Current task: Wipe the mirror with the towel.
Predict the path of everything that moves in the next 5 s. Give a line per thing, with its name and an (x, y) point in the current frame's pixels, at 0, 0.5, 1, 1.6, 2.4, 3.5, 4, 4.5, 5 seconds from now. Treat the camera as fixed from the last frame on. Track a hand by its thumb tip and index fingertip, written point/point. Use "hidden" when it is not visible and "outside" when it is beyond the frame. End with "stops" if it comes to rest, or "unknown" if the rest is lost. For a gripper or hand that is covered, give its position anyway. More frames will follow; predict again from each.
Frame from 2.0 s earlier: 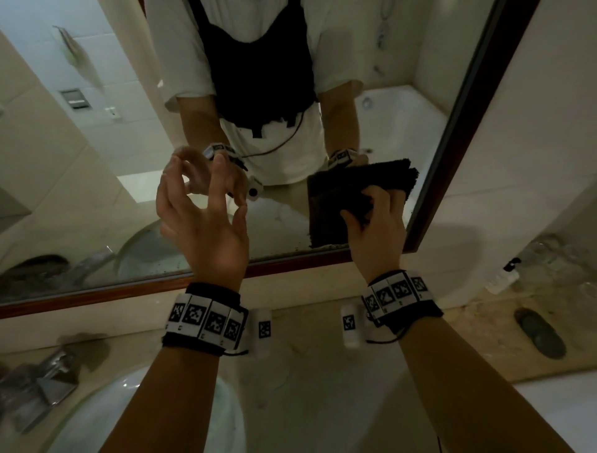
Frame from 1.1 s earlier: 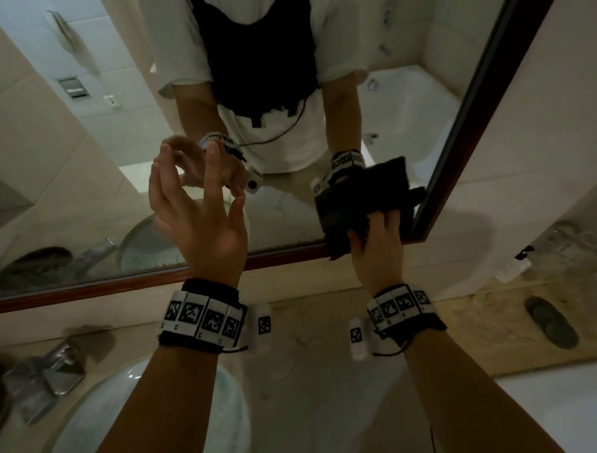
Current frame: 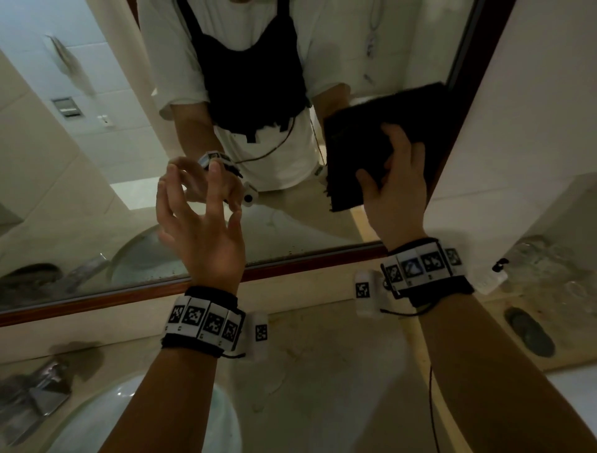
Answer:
dark gray folded towel: (387, 142) (359, 200) (344, 157) (303, 226) (286, 230) (232, 243) (288, 234) (224, 243) (269, 233)
left hand: (237, 205)/(208, 166) (237, 204)/(208, 168) (239, 208)/(211, 167) (231, 232)/(223, 201) (297, 248)/(297, 228) (248, 262)/(245, 240) (299, 263)/(299, 231) (229, 264)/(227, 238) (276, 255)/(277, 227)
right hand: (361, 172)/(385, 128) (343, 223)/(356, 192) (319, 185)/(341, 141) (288, 251)/(300, 214) (354, 231)/(356, 194) (320, 235)/(350, 194) (330, 238)/(351, 197) (329, 238)/(352, 195) (326, 233)/(350, 197)

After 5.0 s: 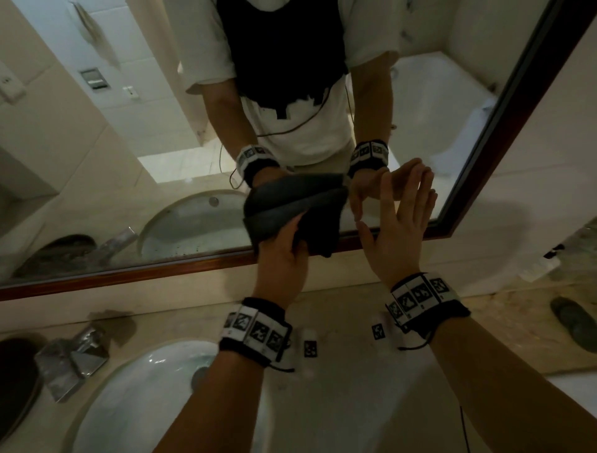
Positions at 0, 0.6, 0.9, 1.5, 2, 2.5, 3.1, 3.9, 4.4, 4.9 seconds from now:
dark gray folded towel: (297, 212) (290, 209) (262, 172) (310, 212) (223, 230) (188, 235) (228, 226) (166, 235) (131, 242) (163, 237)
left hand: (304, 236)/(306, 206) (293, 237)/(296, 204) (270, 205)/(261, 165) (305, 240)/(314, 214) (223, 248)/(228, 225) (187, 255)/(193, 232) (228, 255)/(234, 224) (161, 265)/(168, 234) (133, 265)/(130, 239) (164, 255)/(164, 231)
right hand: (360, 213)/(391, 172) (369, 221)/(393, 172) (365, 223)/(393, 171) (375, 228)/(391, 176) (301, 238)/(314, 186) (274, 233)/(288, 178) (270, 224)/(289, 181) (238, 230)/(241, 186) (237, 230)/(241, 189) (236, 231)/(245, 192)

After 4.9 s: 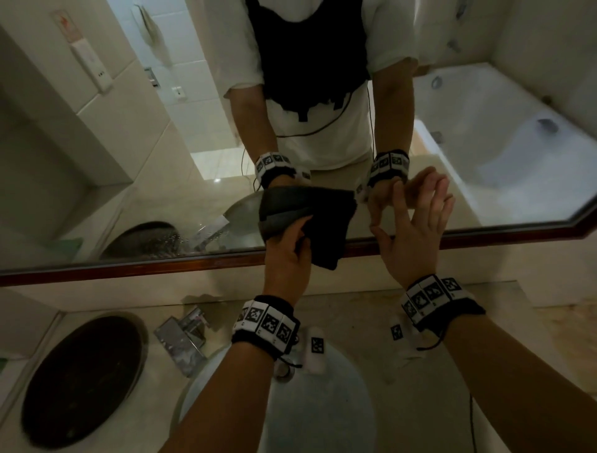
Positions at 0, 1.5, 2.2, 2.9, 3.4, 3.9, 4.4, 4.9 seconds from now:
dark gray folded towel: (308, 221) (303, 205) (321, 165) (305, 218) (244, 226) (207, 229) (205, 231) (229, 227)
left hand: (307, 239)/(309, 215) (321, 225)/(302, 199) (339, 195)/(323, 156) (313, 233)/(308, 211) (254, 239)/(243, 220) (212, 248)/(202, 222) (221, 248)/(204, 224) (241, 243)/(234, 222)
right hand: (374, 220)/(402, 181) (387, 230)/(402, 186) (383, 232)/(399, 187) (384, 233)/(403, 187) (360, 236)/(397, 190) (295, 244)/(309, 194) (299, 249)/(311, 199) (295, 245)/(308, 199)

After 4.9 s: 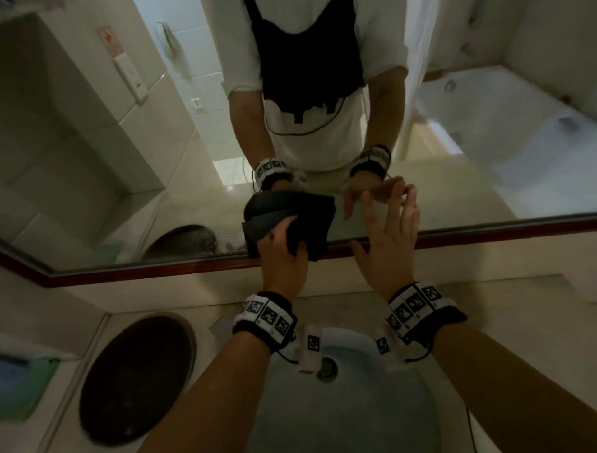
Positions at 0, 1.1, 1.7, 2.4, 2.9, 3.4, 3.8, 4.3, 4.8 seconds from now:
dark gray folded towel: (288, 222) (256, 227) (204, 233) (279, 225) (184, 229) (258, 199) (297, 213) (242, 229) (232, 231)
left hand: (301, 238)/(293, 218) (270, 241)/(257, 223) (219, 242)/(210, 226) (294, 245)/(284, 221) (198, 241)/(182, 222) (272, 215)/(261, 190) (309, 231)/(302, 207) (255, 245)/(243, 224) (247, 247)/(235, 226)
right hand: (353, 239)/(370, 193) (337, 231)/(349, 188) (340, 232)/(350, 189) (340, 231)/(349, 191) (346, 229)/(355, 191) (351, 209)/(368, 164) (353, 208)/(369, 167) (350, 221)/(367, 171) (331, 226)/(356, 176)

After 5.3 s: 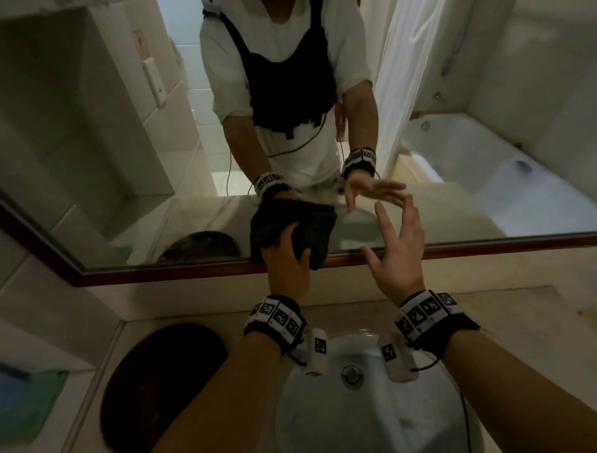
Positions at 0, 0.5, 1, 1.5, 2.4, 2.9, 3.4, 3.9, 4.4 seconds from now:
dark gray folded towel: (293, 231) (277, 231) (262, 231) (182, 241) (249, 236) (161, 243) (240, 236) (226, 237) (160, 243)
left hand: (308, 247)/(293, 222) (293, 247)/(272, 222) (277, 248)/(260, 224) (196, 256)/(176, 233) (264, 253)/(249, 229) (173, 256)/(151, 239) (254, 257)/(240, 231) (241, 254)/(224, 230) (169, 260)/(150, 237)
right hand: (362, 245)/(380, 201) (346, 250)/(356, 207) (318, 241)/(338, 201) (291, 242)/(310, 205) (296, 243)/(311, 207) (296, 245)/(311, 206) (295, 244)/(310, 208) (290, 244)/(307, 208) (240, 240)/(254, 204)

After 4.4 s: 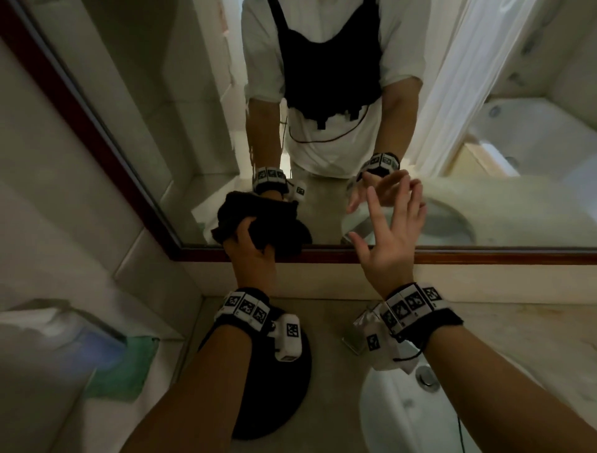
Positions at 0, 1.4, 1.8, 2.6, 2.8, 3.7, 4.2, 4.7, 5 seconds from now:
dark gray folded towel: (260, 223) (211, 226) (207, 225) (215, 221) (200, 214) (188, 208) (257, 187) (192, 173) (181, 171)
left hand: (268, 242)/(252, 217) (222, 243)/(205, 223) (224, 245)/(199, 222) (240, 239)/(209, 213) (220, 234)/(192, 208) (220, 217)/(189, 182) (289, 204)/(271, 158) (228, 191)/(186, 148) (213, 190)/(178, 152)
right hand: (351, 228)/(374, 189) (347, 227)/(368, 188) (347, 228)/(368, 191) (348, 230)/(367, 191) (355, 230)/(371, 192) (374, 201)/(405, 149) stops

